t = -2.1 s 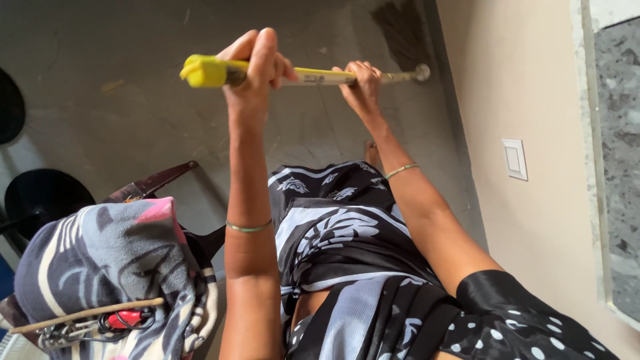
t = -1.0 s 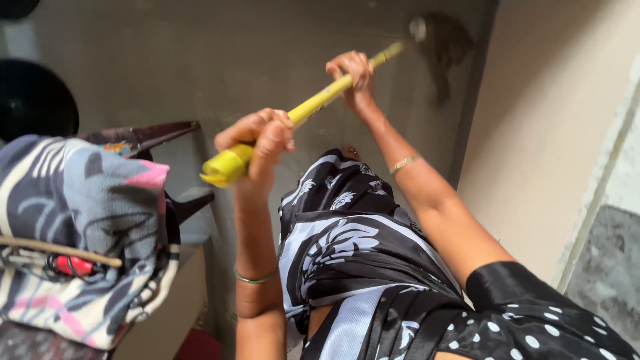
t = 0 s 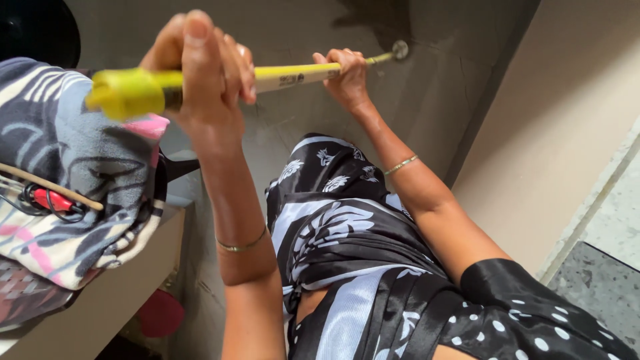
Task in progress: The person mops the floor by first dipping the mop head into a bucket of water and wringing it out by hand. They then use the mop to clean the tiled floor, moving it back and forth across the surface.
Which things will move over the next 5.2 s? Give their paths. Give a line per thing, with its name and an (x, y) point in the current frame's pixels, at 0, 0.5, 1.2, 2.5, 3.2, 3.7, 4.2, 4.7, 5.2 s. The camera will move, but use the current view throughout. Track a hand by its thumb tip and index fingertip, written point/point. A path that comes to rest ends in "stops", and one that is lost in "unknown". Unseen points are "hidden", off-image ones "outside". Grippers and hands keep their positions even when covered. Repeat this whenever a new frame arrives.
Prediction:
yellow-handled mop: (330, 70) (328, 98) outside outside outside outside outside outside outside
left hand: (196, 31)/(222, 65) (207, 12)/(211, 61) (103, 43)/(105, 66) outside outside outside outside outside outside
right hand: (315, 56)/(330, 71) (324, 87)/(330, 91) outside outside outside outside outside outside outside

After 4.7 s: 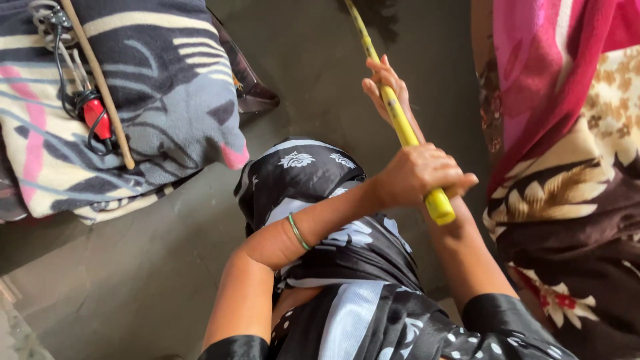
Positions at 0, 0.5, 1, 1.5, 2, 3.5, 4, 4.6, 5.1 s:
yellow-handled mop: (387, 94) (374, 47) (340, 141) (308, 108) (309, 6) (220, 156) (247, 211) (325, 169) (335, 146)
left hand: (459, 189)/(464, 180) (432, 125)/(432, 115) (427, 258)/(417, 250) (384, 192)/(360, 187) (352, 46)/(343, 48) (192, 191)/(209, 195) outside/(218, 319) (375, 303)/(353, 269) (374, 229)/(365, 218)
right hand: (363, 81)/(372, 86) (352, 45)/(362, 37) (323, 126)/(337, 120) (298, 89)/(303, 86) (299, 17)/outside (213, 139)/(230, 135) (253, 178)/(269, 177) (322, 128)/(335, 140) (320, 119)/(335, 125)

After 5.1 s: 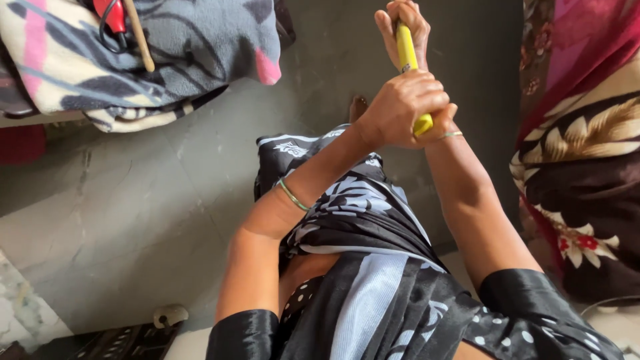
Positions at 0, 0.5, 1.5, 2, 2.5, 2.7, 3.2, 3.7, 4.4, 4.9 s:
yellow-handled mop: (403, 35) (394, 113) (341, 70) (314, 72) (413, 62) (438, 80) (521, 79) (473, 97) (493, 110) (529, 175)
left hand: (450, 122)/(441, 109) (554, 228)/(517, 209) (412, 127)/(395, 141) (264, 147)/(265, 144) (448, 98)/(432, 105) (503, 102)/(467, 111) (500, 127)/(476, 128) (540, 97)/(503, 75) (514, 166)/(483, 162) (497, 225)/(478, 206)
right hand: (376, 14)/(392, 23) (361, 93)/(377, 103) (315, 60)/(327, 59) (283, 59)/(307, 60) (370, 35)/(386, 48) (378, 52)/(401, 64) unknown

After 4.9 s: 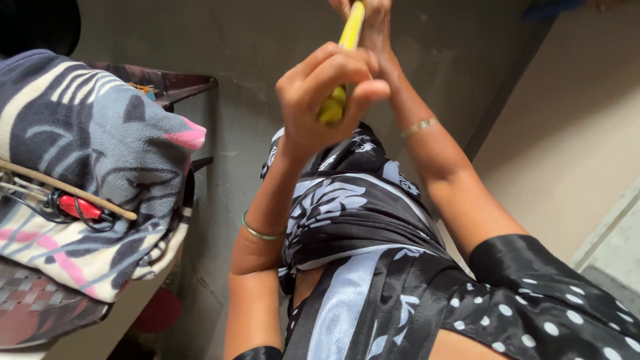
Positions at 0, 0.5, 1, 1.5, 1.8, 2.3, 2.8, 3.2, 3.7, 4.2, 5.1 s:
yellow-handled mop: (356, 14) (368, 67) (393, 95) (397, 245) (418, 238) (416, 144) (443, 256) (451, 257) (432, 170) (401, 234) outside
left hand: (384, 88)/(358, 89) (400, 165)/(364, 170) (413, 188)/(392, 184) outside outside (422, 230)/(411, 228) outside outside/(451, 347) (446, 228)/(433, 225) (413, 296)/(394, 302) outside

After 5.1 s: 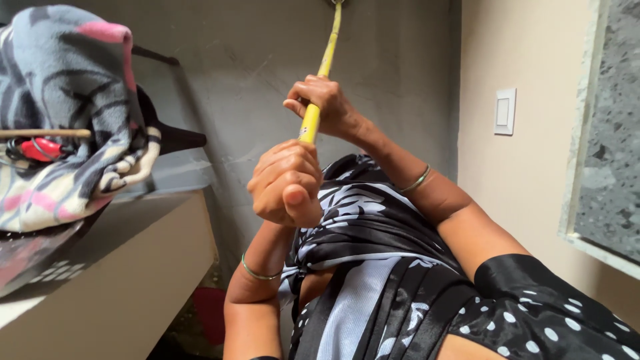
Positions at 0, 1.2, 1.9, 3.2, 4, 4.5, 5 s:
yellow-handled mop: (313, 111) (396, 49) (343, 122) (387, 75) (262, 153) (249, 208) (273, 131)
left hand: (302, 173)/(313, 185) (427, 83)/(415, 101) (311, 281)/(331, 211) (399, 89)/(385, 115) (260, 204)/(263, 223) (228, 290)/(247, 299) (300, 168)/(298, 194)
right hand: (286, 102)/(299, 100) (360, 46)/(370, 47) (305, 97)/(313, 97) (350, 60)/(358, 66) (238, 144)/(242, 141) (229, 191)/(234, 188) (253, 116)/(258, 115)

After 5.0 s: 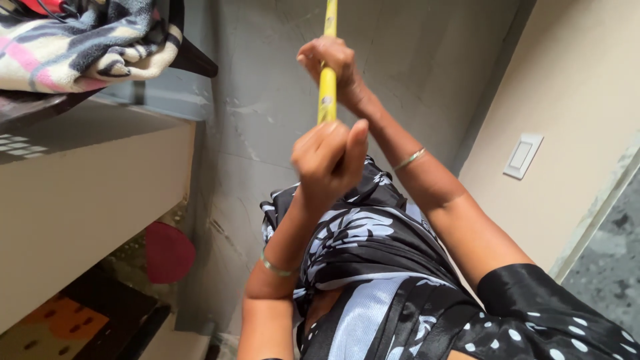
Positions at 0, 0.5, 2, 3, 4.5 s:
yellow-handled mop: (328, 76) (361, 45) (341, 71) (308, 260) (272, 157)
left hand: (361, 122)/(345, 151) (401, 84)/(391, 96) (395, 107)/(386, 124) outside (349, 182)/(344, 197)
right hand: (301, 55)/(307, 57) (331, 51)/(342, 39) (316, 69)/(320, 58) (287, 228)/(307, 219) (253, 154)/(262, 140)

